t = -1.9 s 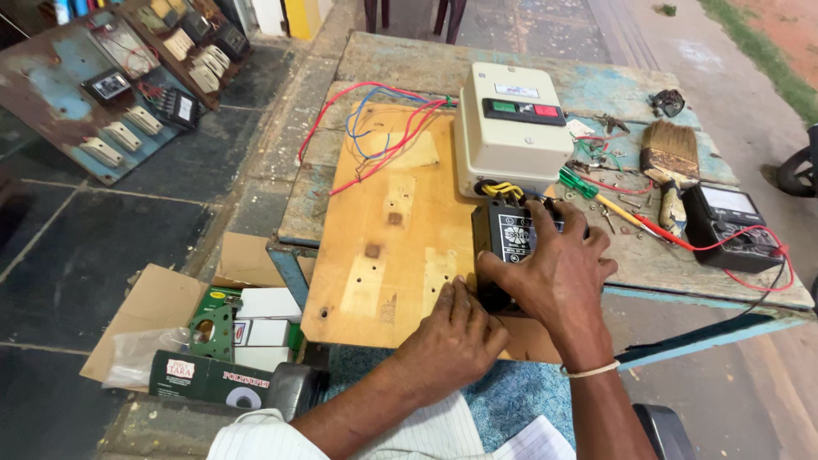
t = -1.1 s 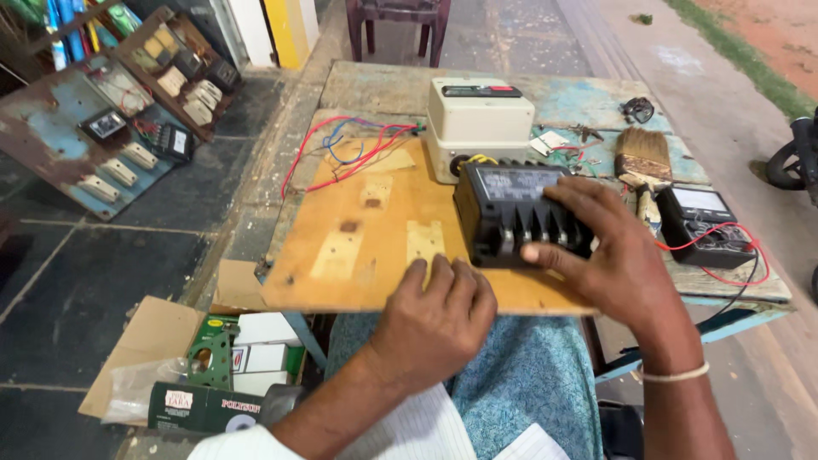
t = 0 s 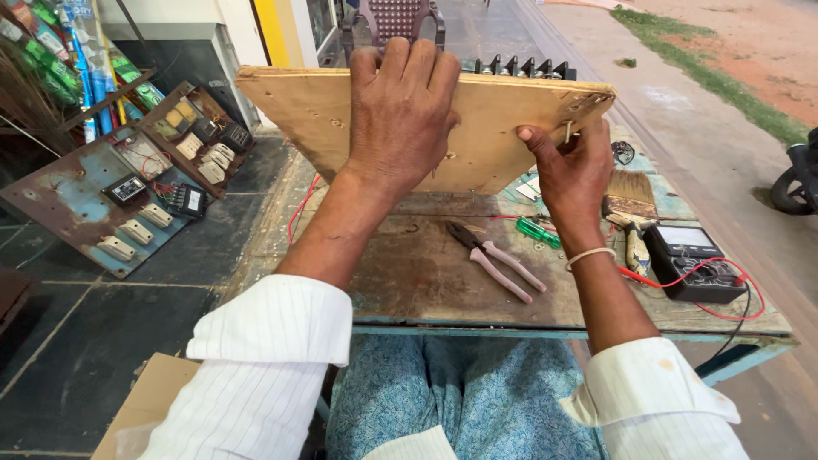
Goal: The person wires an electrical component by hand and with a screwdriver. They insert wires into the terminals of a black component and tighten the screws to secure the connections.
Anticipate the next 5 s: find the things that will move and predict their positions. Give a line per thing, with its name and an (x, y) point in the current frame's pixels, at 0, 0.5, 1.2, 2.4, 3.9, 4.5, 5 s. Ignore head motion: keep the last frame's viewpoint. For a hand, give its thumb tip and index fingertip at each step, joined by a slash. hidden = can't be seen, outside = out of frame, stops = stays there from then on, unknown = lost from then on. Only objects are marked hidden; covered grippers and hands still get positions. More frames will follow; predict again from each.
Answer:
plywood board with beige starter box: (441, 130) (443, 129) (435, 179) (379, 264) stops
black current-sensing relay: (518, 69) (518, 72) (502, 149) (444, 295) stops
green-handled screwdriver: (547, 238) (547, 238) (547, 238) (590, 212) (503, 296) (525, 303) (496, 304)
left hand: (451, 117)/(448, 72) (450, 116)/(446, 78) (424, 177)/(415, 177) (370, 371)/(374, 332) (484, 345)/(491, 324) stops
right hand: (518, 132)/(558, 119) (514, 174)/(550, 160) (572, 199)/(565, 202) (586, 208)/(578, 197) (541, 249)/(501, 300) (578, 265)/(530, 318) (533, 261)/(497, 305)

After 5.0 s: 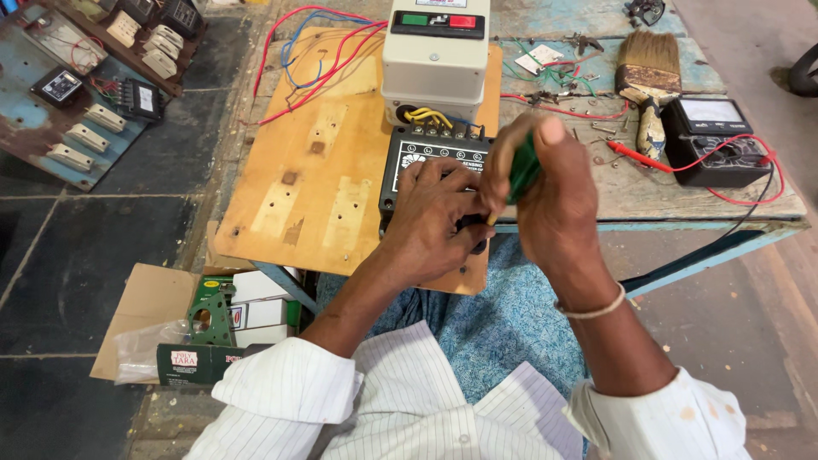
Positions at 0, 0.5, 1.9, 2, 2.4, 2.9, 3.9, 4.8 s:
black current-sensing relay: (440, 184) (440, 184) (438, 185) (439, 188) (439, 187) (453, 177) (444, 161) (431, 147)
green-handled screwdriver: (516, 179) (522, 169) (506, 171) (502, 176) (521, 179) (584, 107) outside (455, 45)
left hand: (488, 239)/(495, 214) (494, 236)/(492, 210) (502, 238)/(496, 203) (498, 235)/(490, 208) (498, 236)/(491, 215) (481, 208)/(434, 132) (410, 158)/(386, 114) (425, 160)/(378, 113)
right hand: (568, 119)/(513, 184) (545, 97)/(513, 165) (530, 75)/(503, 160) (516, 83)/(485, 165) (572, 87)/(526, 158) outside/(635, 71) outside outside/(493, 19)

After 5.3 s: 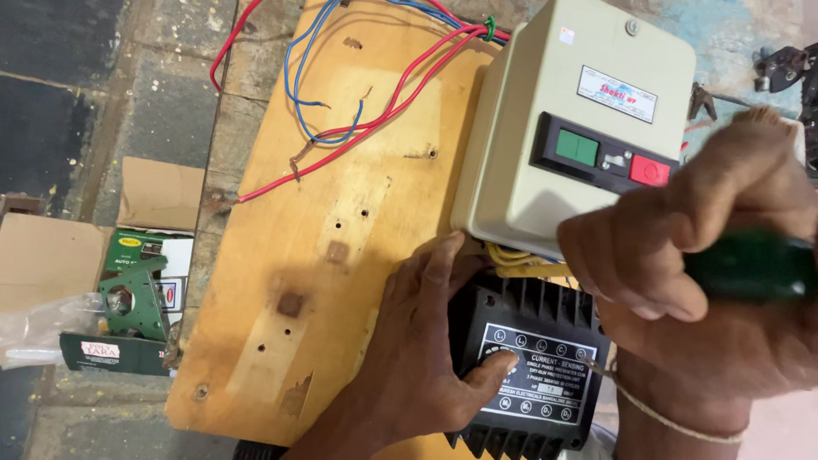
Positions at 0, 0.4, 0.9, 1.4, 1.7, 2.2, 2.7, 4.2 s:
black current-sensing relay: (530, 368) (537, 385) (531, 391) (528, 390) (534, 389) (529, 381) stops
green-handled screwdriver: (703, 268) (670, 277) (652, 355) (644, 324) (677, 322) (625, 321) (660, 316) (646, 316)
left hand: (503, 362)/(452, 233) (508, 366)/(461, 243) (507, 368)/(489, 273) (510, 366)/(486, 273) (516, 369)/(488, 272) (513, 355)/(485, 266) stops
right hand: outside/(693, 245) outside/(672, 252) (815, 312)/(666, 311) (793, 253)/(650, 289) (803, 251)/(646, 322) (727, 248)/(611, 309) (803, 253)/(651, 298) (756, 239)/(655, 320)

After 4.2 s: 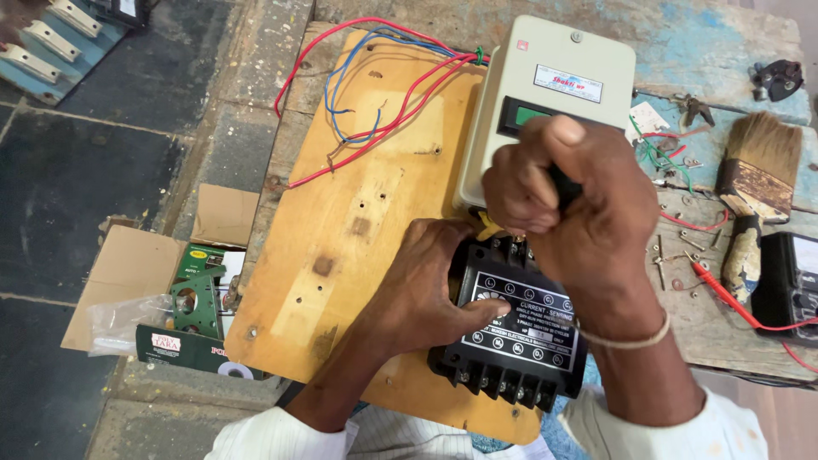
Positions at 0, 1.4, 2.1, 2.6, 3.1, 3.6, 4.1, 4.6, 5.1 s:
green-handled screwdriver: (550, 192) (563, 196) (580, 193) (573, 192) (560, 194) (588, 188) (566, 199) (578, 189) (551, 204)
right hand: (590, 115)/(564, 203) (614, 119)/(568, 193) (636, 119)/(584, 200) (640, 106)/(566, 189) (632, 116)/(582, 175) (696, 109)/(606, 184) (627, 112)/(558, 193) (667, 117)/(574, 192) (672, 126)/(572, 197)

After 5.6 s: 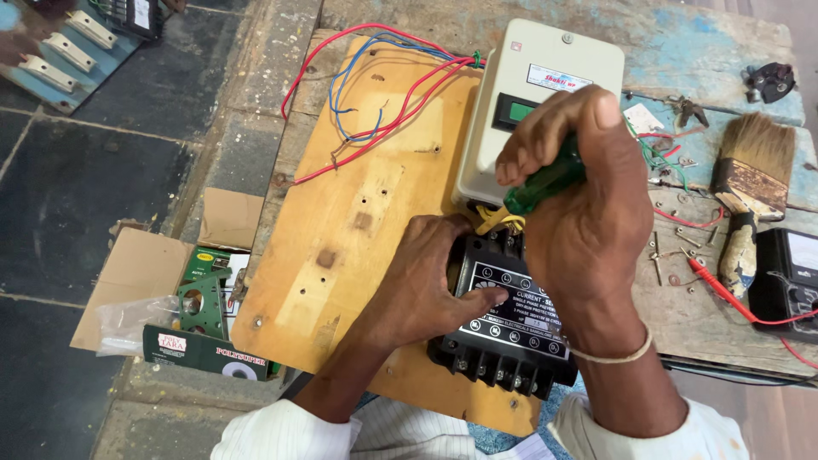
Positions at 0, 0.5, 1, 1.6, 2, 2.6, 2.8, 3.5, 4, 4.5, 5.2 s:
green-handled screwdriver: (534, 190) (564, 188) (544, 196) (555, 190) (529, 207) (541, 188) (537, 192) (536, 189) (538, 187) (546, 186) (547, 188)
left hand: (500, 298)/(467, 221) (498, 298)/(471, 223) (500, 299)/(467, 225) (458, 237)/(469, 234) (445, 244)/(469, 235) (454, 245)/(470, 235) (456, 244)/(471, 235) (453, 239)/(469, 230) (460, 237)/(471, 230) (446, 240)/(470, 231) (458, 235)/(467, 230)
right hand: (648, 107)/(559, 189) (633, 116)/(567, 187) (589, 115)/(539, 192) (614, 111)/(549, 185) (572, 140)/(551, 159) (504, 196)/(549, 156) (502, 189)/(539, 158) (585, 95)/(549, 179) (606, 90)/(561, 155) (591, 90)/(561, 168) (586, 97)/(558, 163)

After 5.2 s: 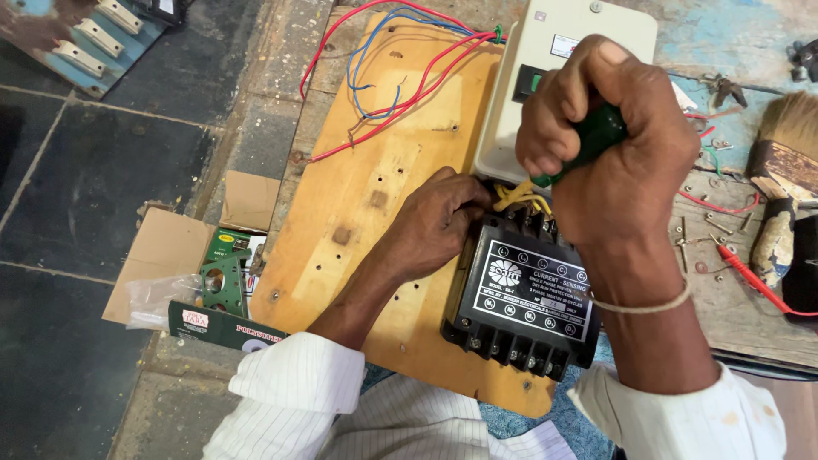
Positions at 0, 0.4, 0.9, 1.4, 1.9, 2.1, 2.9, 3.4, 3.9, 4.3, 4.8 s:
black current-sensing relay: (528, 294) (525, 292) (519, 281) (508, 261) (501, 249) (504, 249) (513, 261) (531, 285) (520, 289) (523, 287) (527, 286)
green-handled screwdriver: (573, 156) (570, 151) (566, 109) (571, 120) (569, 122) (560, 119) (583, 122) (593, 130) (544, 155) (552, 155) (561, 153)
left hand: (476, 211)/(485, 206) (474, 212)/(488, 203) (454, 209)/(484, 195) (445, 205)/(472, 178) (446, 205)/(470, 168) (444, 210)/(472, 174) (445, 207)/(483, 176) (485, 254)/(482, 185) (513, 269)/(482, 185) (510, 263)/(484, 186) (511, 258)/(480, 180)
right hand: (618, 54)/(585, 129) (663, 38)/(599, 122) (651, 12)/(606, 104) (661, 53)/(606, 113) (650, 64)/(600, 125) (639, 63)/(593, 125) (630, 42)/(593, 123) (652, 33)/(587, 140) (625, 43)/(559, 126) (648, 42)/(577, 122) (645, 38)/(572, 123)

